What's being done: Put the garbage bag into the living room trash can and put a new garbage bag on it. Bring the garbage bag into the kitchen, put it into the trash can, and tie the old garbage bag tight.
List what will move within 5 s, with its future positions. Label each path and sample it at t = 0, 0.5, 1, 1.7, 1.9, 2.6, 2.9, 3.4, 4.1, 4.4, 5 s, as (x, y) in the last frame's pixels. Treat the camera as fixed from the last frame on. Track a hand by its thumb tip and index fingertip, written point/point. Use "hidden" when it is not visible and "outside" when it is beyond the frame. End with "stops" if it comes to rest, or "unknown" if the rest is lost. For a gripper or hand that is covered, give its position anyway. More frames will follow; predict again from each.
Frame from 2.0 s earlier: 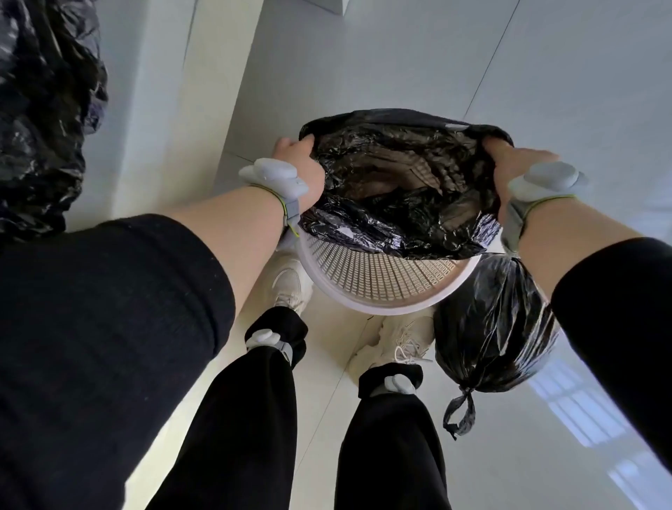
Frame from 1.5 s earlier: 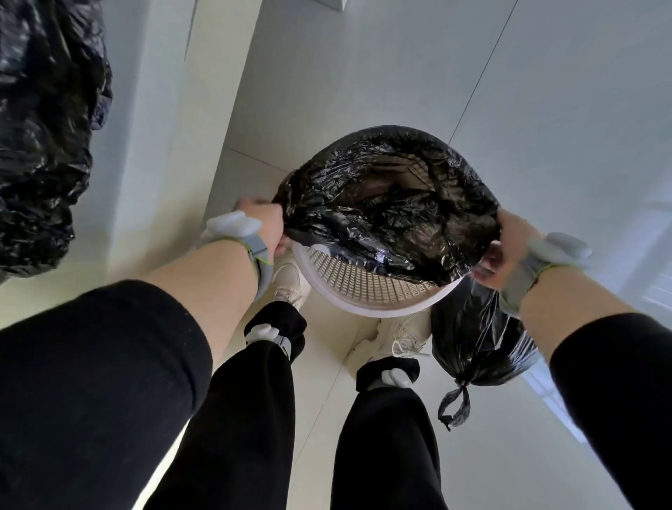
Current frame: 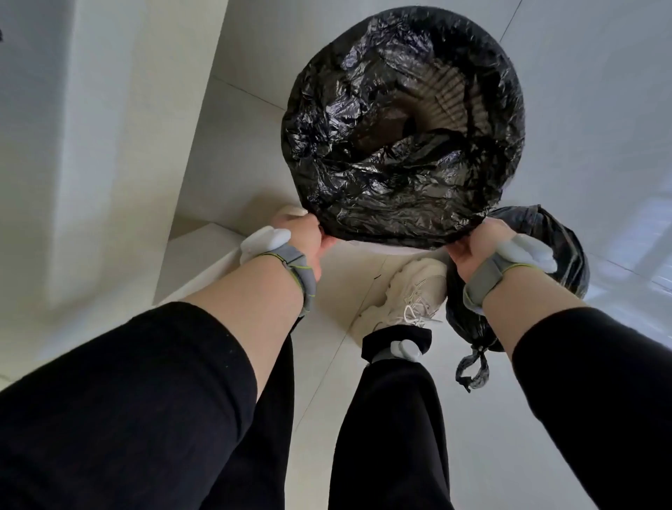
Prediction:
black bin liner: (403, 128) (404, 124) (404, 119) (406, 118) (407, 122) (385, 83) stops
tied full black garbage bag: (530, 258) (530, 258) (530, 258) (530, 258) (530, 258) (530, 258) (583, 296) (572, 297) (653, 308) outside hidden
left hand: (315, 220)/(319, 213) (335, 234)/(346, 223) (323, 229)/(328, 222) (376, 241)/(371, 172) (378, 240)/(366, 189) (478, 234)/(501, 206) (530, 281)/(553, 255) (531, 304)/(550, 283) (581, 358)/(570, 295) (666, 377)/(641, 289) unknown
right hand: (471, 220)/(459, 212) (465, 225)/(457, 217) (469, 213)/(469, 205) (406, 201)/(412, 188) (409, 221)/(412, 220) (569, 240)/(553, 217) (552, 311)/(580, 299) (488, 335)/(504, 339) (589, 338)/(614, 323) (660, 342)/outside unknown

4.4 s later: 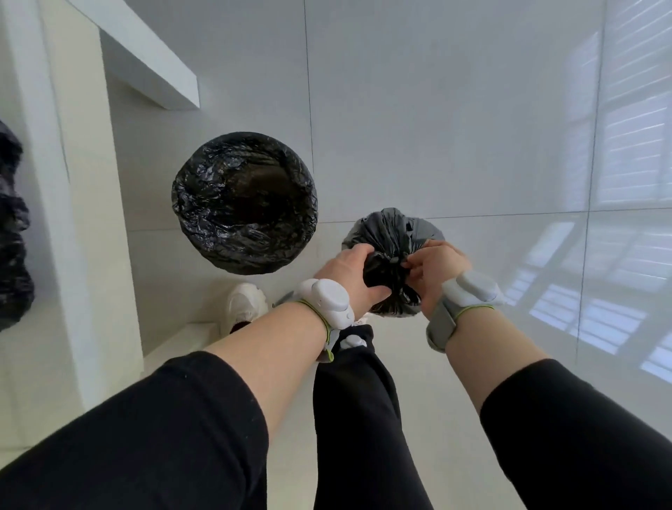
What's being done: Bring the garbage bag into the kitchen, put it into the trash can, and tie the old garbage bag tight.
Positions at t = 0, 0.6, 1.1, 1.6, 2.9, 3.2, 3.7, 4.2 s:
tied full black garbage bag: (392, 252) (203, 198) (9, 368) outside hidden hidden hidden hidden
crumpled empty black garbage bag: (13, 231) (13, 231) (13, 231) outside outside hidden hidden hidden
left hand: (389, 284)/(373, 246) (146, 276)/(172, 251) outside outside unknown
right hand: (406, 266)/(416, 247) (242, 263)/(251, 224) outside/(14, 194) outside unknown

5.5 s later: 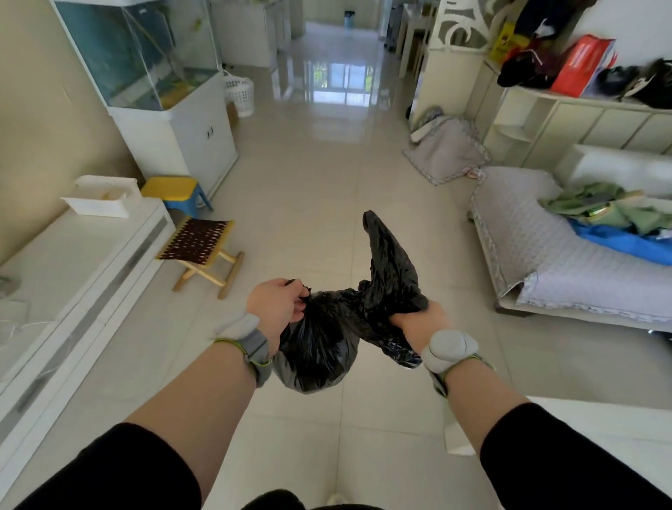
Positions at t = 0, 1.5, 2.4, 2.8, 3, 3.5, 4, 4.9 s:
tied full black garbage bag: (317, 345) (334, 111) (350, 71) (349, 61) (349, 56) (362, 48) (369, 40) (382, 32)
crumpled empty black garbage bag: (388, 294) (360, 104) (372, 64) (371, 55) (370, 50) (381, 43) (386, 37) (399, 24)
left hand: (298, 282)/(306, 296) (332, 87)/(335, 88) (348, 54)/(350, 55) (351, 45)/(352, 45) (352, 41)/(353, 41) (363, 35)/(364, 34) (372, 29)/(372, 30) (387, 21)/(385, 26)
right hand: (390, 318)/(398, 319) (360, 110)/(362, 112) (371, 69)/(372, 71) (370, 58)/(371, 59) (369, 55)/(370, 53) (380, 47)/(380, 46) (385, 40)/(385, 39) (398, 27)/(399, 26)

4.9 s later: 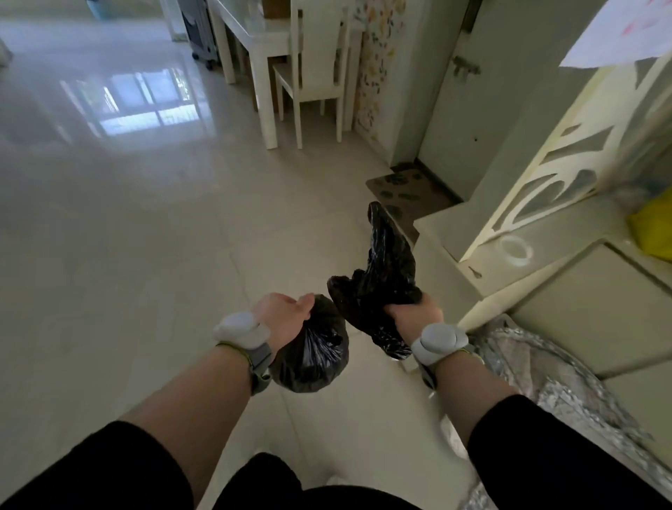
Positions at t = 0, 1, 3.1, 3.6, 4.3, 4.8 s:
tied full black garbage bag: (313, 349) (345, 173) (414, 243) (420, 222) hidden hidden
crumpled empty black garbage bag: (380, 284) (372, 126) hidden (390, 183) (369, 124) (305, 77)
left hand: (309, 287)/(313, 313) (373, 124)/(351, 157) unknown
right hand: (387, 303)/(392, 308) (364, 158)/(368, 155) (426, 254)/(425, 245) (425, 223)/(424, 231) (388, 108)/(395, 132) (315, 70)/(318, 68)

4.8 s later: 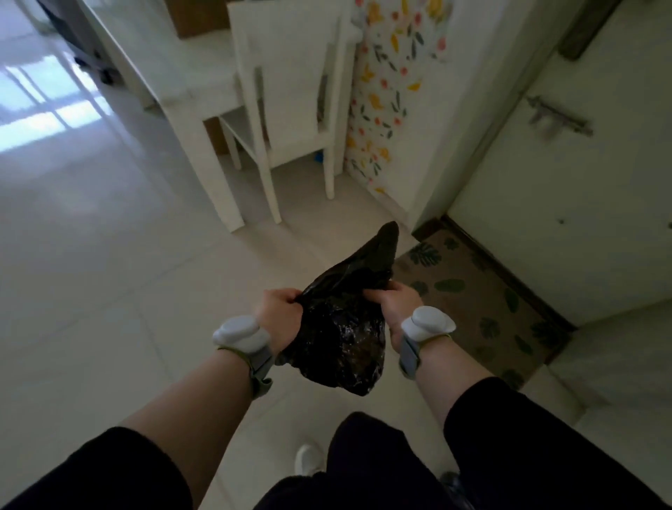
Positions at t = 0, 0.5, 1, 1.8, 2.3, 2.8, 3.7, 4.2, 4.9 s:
crumpled empty black garbage bag: (341, 321) (199, 186) (57, 119) outside outside outside outside outside outside
left hand: (291, 308)/(308, 299) (143, 193)/(155, 179) (12, 97)/(20, 104) outside outside outside outside outside outside
right hand: (360, 291)/(367, 286) (215, 162)/(211, 156) (70, 96)/(68, 100) outside outside outside outside outside outside

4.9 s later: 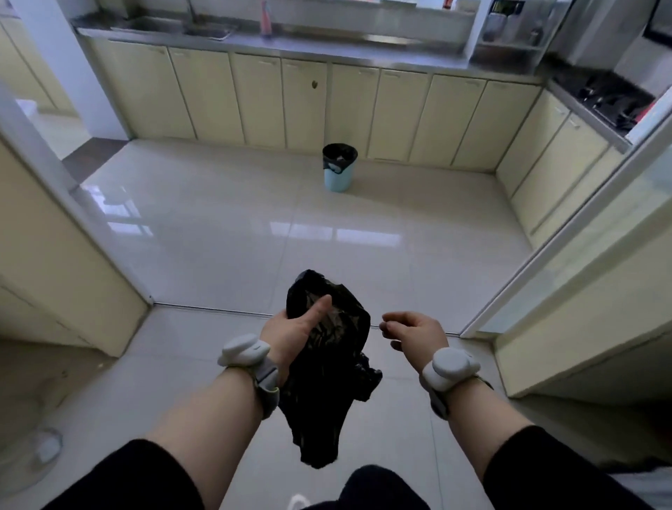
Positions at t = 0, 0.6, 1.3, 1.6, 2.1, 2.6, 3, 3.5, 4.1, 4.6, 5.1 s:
crumpled empty black garbage bag: (323, 366) (303, 201) (277, 115) (290, 108) (301, 93) (301, 82) (316, 86) (324, 105) (334, 133) stops
left hand: (329, 297)/(320, 319) (305, 144)/(305, 180) (282, 103)/(282, 96) (298, 82)/(302, 90) (302, 76)/(306, 81) (312, 72)/(313, 75) (323, 82)/(323, 83) (332, 103)/(332, 105) (336, 136)/(335, 140) unknown
right hand: (386, 326)/(382, 318) (322, 178)/(320, 175) (315, 123)/(311, 121) (327, 110)/(325, 109) (334, 92)/(331, 89) (339, 86)/(337, 83) (353, 95)/(352, 92) (350, 121)/(350, 118) (344, 164)/(346, 169) (337, 176)/(340, 178) (341, 164)/(340, 163)

